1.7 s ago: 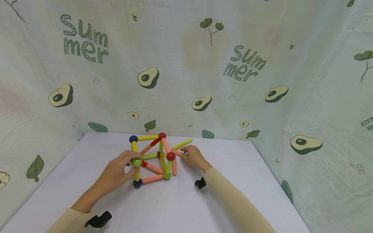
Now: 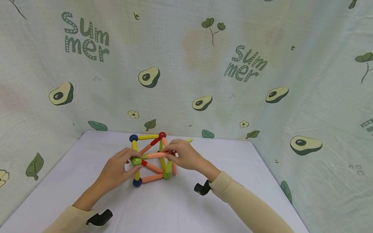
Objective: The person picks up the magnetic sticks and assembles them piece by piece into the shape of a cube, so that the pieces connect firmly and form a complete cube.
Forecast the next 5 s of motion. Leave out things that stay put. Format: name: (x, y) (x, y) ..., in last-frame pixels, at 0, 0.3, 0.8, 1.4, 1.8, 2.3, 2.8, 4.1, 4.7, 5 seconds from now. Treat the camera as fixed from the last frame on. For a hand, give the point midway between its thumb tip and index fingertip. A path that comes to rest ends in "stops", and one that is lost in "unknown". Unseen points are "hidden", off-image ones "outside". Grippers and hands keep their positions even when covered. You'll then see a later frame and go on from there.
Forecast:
long pink magnetic stick: (174, 168) (174, 168) (174, 168) (174, 168) (174, 168) (174, 168) (173, 167) (185, 175) (173, 177) (167, 177)
right hand: (163, 158) (159, 160) (157, 162) (163, 159) (174, 158) (175, 165) (173, 170) (185, 178) (174, 181) (167, 180)

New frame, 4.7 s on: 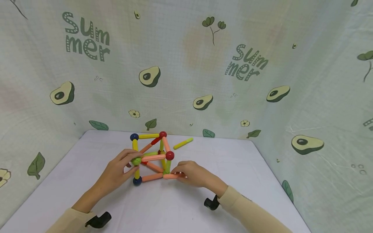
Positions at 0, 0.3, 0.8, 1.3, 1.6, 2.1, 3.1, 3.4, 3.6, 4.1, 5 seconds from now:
long pink magnetic stick: (174, 176) (168, 176) (157, 175) (151, 176) stops
short pink magnetic stick: hidden (220, 183) (220, 183) (220, 183) (220, 183) (220, 183) (220, 183) (220, 183) (220, 183) (218, 184) (186, 170)
left hand: (139, 164) (139, 164) (136, 165) (135, 165) (133, 166) (140, 181) (151, 181) stops
right hand: (174, 180) (168, 180) (156, 179) (148, 181) (147, 182) (152, 179) (178, 176) (209, 177) (220, 180) (216, 184) (183, 175)

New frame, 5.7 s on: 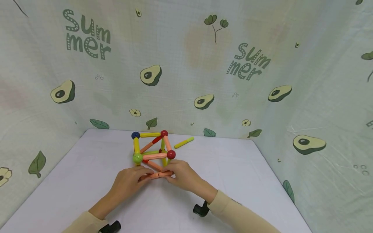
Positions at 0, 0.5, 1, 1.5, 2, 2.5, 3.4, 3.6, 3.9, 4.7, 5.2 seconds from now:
long pink magnetic stick: (154, 156) (154, 156) (154, 156) (154, 156) (154, 156) (154, 156) (154, 156) (155, 157) (159, 158) (171, 152) (173, 150)
long pink magnetic stick: (150, 177) (152, 175) (153, 171) (154, 169) (152, 169) (152, 169) (149, 172) (149, 172) (152, 174) (167, 173) hidden
short pink magnetic stick: (166, 174) (165, 173) (164, 168) (162, 164) (160, 163) (160, 163) (162, 163) (162, 163) (165, 163) (173, 157) hidden
left hand: (151, 180) (157, 177) (157, 174) (155, 171) (153, 170) (153, 170) (137, 134) (138, 136) (137, 140) (136, 156) (139, 160)
right hand: (162, 178) (161, 177) (169, 161) (166, 160) (165, 159) (166, 159) (168, 158) (168, 158) (171, 156) (176, 143) (178, 140)

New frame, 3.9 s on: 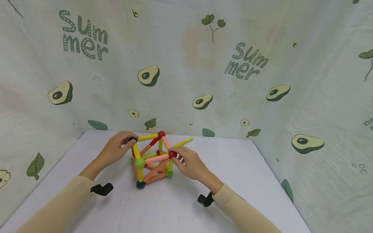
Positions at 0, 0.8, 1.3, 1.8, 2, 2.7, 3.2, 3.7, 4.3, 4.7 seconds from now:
long pink magnetic stick: (157, 159) (170, 152) stops
long pink magnetic stick: (150, 175) (166, 173) hidden hidden hidden hidden hidden hidden hidden hidden
short pink magnetic stick: (164, 164) (171, 157) hidden hidden hidden hidden hidden hidden hidden hidden
long yellow magnetic stick: (180, 144) (180, 144) (180, 144) (180, 144) (180, 144) (181, 148) (184, 154) (188, 158) (182, 139) (162, 146)
left hand: (135, 141) (134, 157) (137, 160) stops
right hand: (170, 157) (174, 143) (177, 140) (183, 145) (182, 146) (184, 149) (187, 155) (191, 160) (184, 142) (163, 148)

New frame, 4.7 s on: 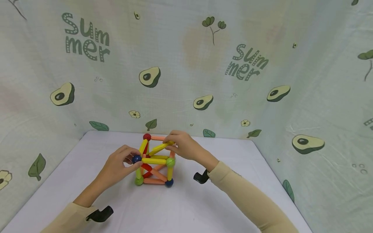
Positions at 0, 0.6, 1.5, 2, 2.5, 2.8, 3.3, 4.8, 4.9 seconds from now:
magnetic stick-and-ball cube frame: (156, 161) (156, 161) (154, 164) (154, 163) (152, 165) (152, 165) (154, 167) stops
long yellow magnetic stick: (163, 146) (152, 152) (148, 155) (147, 155) (148, 155) stops
short green magnetic stick: (192, 147) (192, 147) (192, 147) (192, 147) (192, 147) (192, 147) (192, 147) (191, 143) (188, 139)
right hand: (164, 149) (155, 154) (151, 157) (150, 155) (185, 137) (193, 144) (193, 150) (191, 145) (188, 142)

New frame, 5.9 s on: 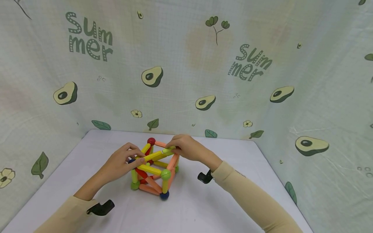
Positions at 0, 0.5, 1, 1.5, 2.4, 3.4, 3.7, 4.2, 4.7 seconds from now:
short green magnetic stick: (168, 150) (171, 147) (173, 144) (174, 144) (174, 145) (169, 150) stops
left hand: (144, 162) (144, 163) (144, 162) (144, 163) (144, 162) (145, 161) (154, 156) (159, 158) (159, 158)
right hand: (168, 152) (170, 149) (172, 149) (174, 147) (172, 150) (167, 154) (167, 154) (175, 151) (176, 151)

